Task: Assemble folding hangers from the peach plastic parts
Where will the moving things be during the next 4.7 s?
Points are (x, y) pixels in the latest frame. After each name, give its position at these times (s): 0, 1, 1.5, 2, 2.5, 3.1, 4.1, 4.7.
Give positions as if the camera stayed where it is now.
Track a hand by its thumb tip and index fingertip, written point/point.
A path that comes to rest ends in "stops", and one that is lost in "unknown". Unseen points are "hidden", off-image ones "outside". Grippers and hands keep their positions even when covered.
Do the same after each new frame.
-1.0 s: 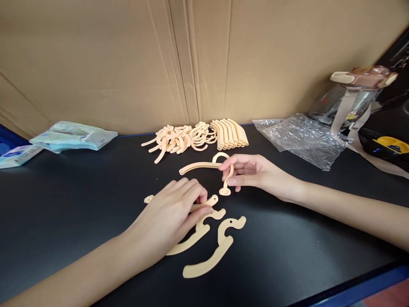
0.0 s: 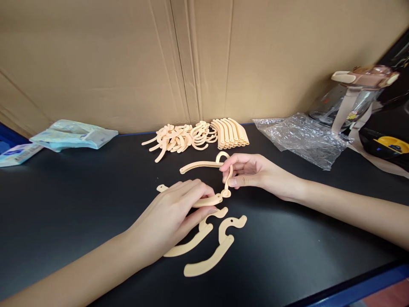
peach grooved hanger arm: (196, 203) (199, 199) (194, 197) (189, 192) (188, 187) (189, 192) (192, 193) (184, 195)
left hand: (213, 205)/(211, 206) (215, 202)/(219, 202) (214, 203)/(222, 202) (211, 201)/(227, 194) (214, 193)/(218, 189) (215, 197)/(206, 208) (219, 199)/(214, 204) (210, 194)/(209, 196)

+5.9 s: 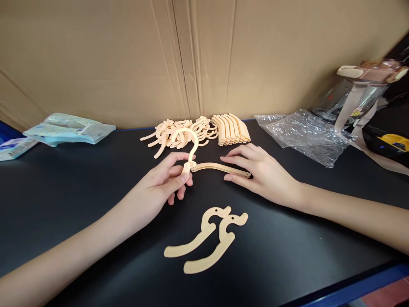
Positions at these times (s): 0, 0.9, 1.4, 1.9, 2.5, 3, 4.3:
peach plastic hanger hook: (194, 139) (190, 155) (199, 159) (205, 164) (205, 160) (209, 165) (208, 161)
peach grooved hanger arm: (185, 173) (158, 208) (164, 213) (168, 217) (168, 215) (170, 219) (179, 211)
peach grooved hanger arm: (220, 167) (226, 172) (222, 184) (222, 188) stops
left hand: (194, 172)/(194, 161) (193, 174)/(196, 179) (201, 177)/(202, 184) (208, 186)/(205, 192) (207, 184)/(203, 193) (209, 190)/(207, 198) (215, 184)/(200, 194)
right hand: (226, 176)/(221, 163) (227, 175)/(231, 178) (224, 189)/(226, 182) (224, 194)/(228, 185) (225, 191)/(227, 183) (225, 191)/(229, 184) (225, 194)/(229, 188)

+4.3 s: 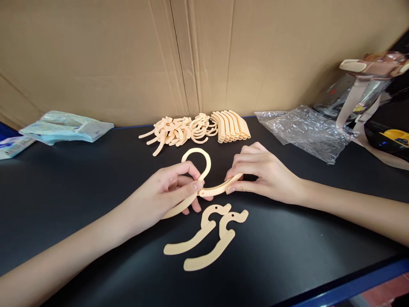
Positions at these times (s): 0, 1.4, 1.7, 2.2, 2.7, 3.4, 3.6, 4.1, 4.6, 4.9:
peach plastic hanger hook: (207, 158) (212, 160) (226, 170) (230, 171) (220, 164) (222, 165) (219, 166) stops
peach grooved hanger arm: (177, 209) (201, 190) (197, 205) (201, 203) (205, 197) (218, 191) (219, 191) (216, 191) stops
peach grooved hanger arm: (223, 187) (244, 168) (245, 185) (243, 177) (224, 164) (220, 158) stops
peach notched hanger extension: (201, 234) (201, 234) (201, 234) (201, 234) (201, 234) (201, 234) (201, 234) (199, 237) (223, 208) (222, 207)
left hand: (214, 181)/(199, 191) (195, 191)/(206, 190) (197, 199)/(212, 192) (207, 208)/(211, 204) (206, 203)/(216, 199) (201, 196)/(214, 190) (198, 197)/(210, 201) (201, 205)/(208, 215) (219, 231)/(220, 200) (204, 214)/(217, 204)
right hand: (225, 191)/(228, 186) (230, 181)/(250, 168) (233, 207)/(242, 184) (232, 180)/(239, 173) (230, 194)/(224, 175) (227, 182)/(227, 166) (232, 197)/(229, 187) (229, 217)/(227, 209) (228, 199)/(235, 210) (227, 203)/(235, 214)

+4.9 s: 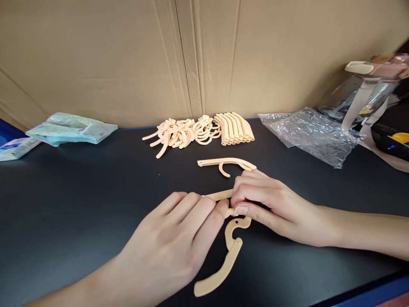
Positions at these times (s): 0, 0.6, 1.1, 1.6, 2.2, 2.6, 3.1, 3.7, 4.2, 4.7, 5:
peach grooved hanger arm: (221, 195) (226, 195) (227, 195) (228, 196) (228, 197) stops
peach notched hanger extension: (228, 212) (188, 179) (194, 183) (193, 200) (195, 202) (194, 204) (193, 202) (196, 203) (195, 210) (193, 206) (192, 206)
left hand: (210, 221)/(223, 210) (195, 182)/(177, 196) (202, 186)/(184, 202) (214, 205)/(188, 210) (213, 205)/(187, 214) (214, 207)/(186, 215) (212, 206)/(186, 212) (212, 208)/(186, 214) (211, 213)/(186, 215) (210, 207)/(187, 213) (212, 208)/(186, 215)
right hand: (234, 209)/(242, 220) (240, 199)/(238, 186) (241, 201)/(239, 195) (241, 201)/(241, 196) (242, 204)/(242, 197) stops

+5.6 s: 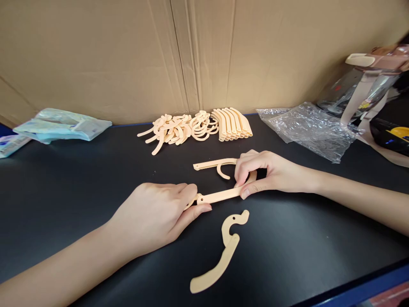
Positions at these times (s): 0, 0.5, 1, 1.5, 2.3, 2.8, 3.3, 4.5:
peach plastic hanger hook: (221, 171) (220, 170) (218, 162) (216, 154) (216, 155) (218, 169) (214, 177) (180, 171)
peach grooved hanger arm: (226, 194) (227, 197) (226, 208) (216, 214) (208, 196) (197, 189) (193, 193) (159, 179)
peach grooved hanger arm: (223, 161) (223, 162) (222, 156) (220, 152) (221, 153) (223, 172) (221, 186) (193, 211)
peach notched hanger extension: (189, 204) (190, 210) (197, 176) (204, 187) (198, 173) (195, 166) (199, 166) (174, 157)
peach notched hanger extension: (228, 251) (228, 251) (228, 251) (228, 251) (228, 251) (228, 251) (228, 251) (266, 228)
left hand: (207, 207)/(182, 213) (207, 210)/(185, 214) (191, 210)/(204, 218) (191, 223)/(195, 241) (194, 199)/(214, 196) (182, 184)/(198, 176) (186, 190)/(199, 178) (163, 166)/(171, 168)
right hand: (239, 201)/(241, 194) (239, 202)/(240, 196) (239, 192)/(236, 187) (237, 179)/(229, 182) (236, 181)/(228, 179) (238, 205)/(227, 189) (236, 209)/(220, 180) (249, 209)/(249, 231)

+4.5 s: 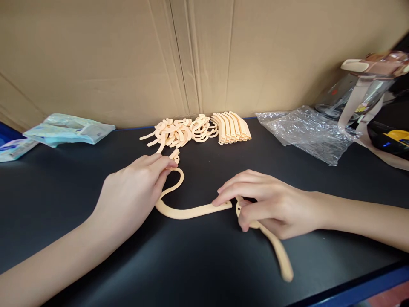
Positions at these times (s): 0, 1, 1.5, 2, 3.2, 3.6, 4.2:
peach plastic hanger hook: (181, 173) (175, 173) (173, 170) (174, 170) (176, 169) (179, 169) (181, 172)
peach grooved hanger arm: (160, 181) (150, 173) (149, 172) (150, 171) (153, 171) (156, 170) (156, 173)
peach grooved hanger arm: (192, 212) (191, 209) (192, 201) (194, 203) (197, 208) (198, 211) (203, 212)
peach notched hanger extension: (175, 159) (167, 161) (165, 159) (165, 158) (167, 159) (169, 157) (171, 160)
peach notched hanger extension: (263, 229) (240, 196) (237, 192) (237, 184) (230, 207) (231, 211) (242, 201)
left hand: (164, 168)/(171, 170) (205, 211)/(211, 217) (208, 201)/(210, 205) (208, 205)/(210, 210) (209, 211)/(217, 208) (211, 213)/(214, 205) (201, 215)/(211, 219)
right hand: (247, 211)/(247, 232) (240, 193)/(241, 199) (230, 198)/(233, 195) (238, 184)/(239, 190) (234, 223)/(230, 206) (237, 231)/(228, 207) (236, 206)/(230, 200)

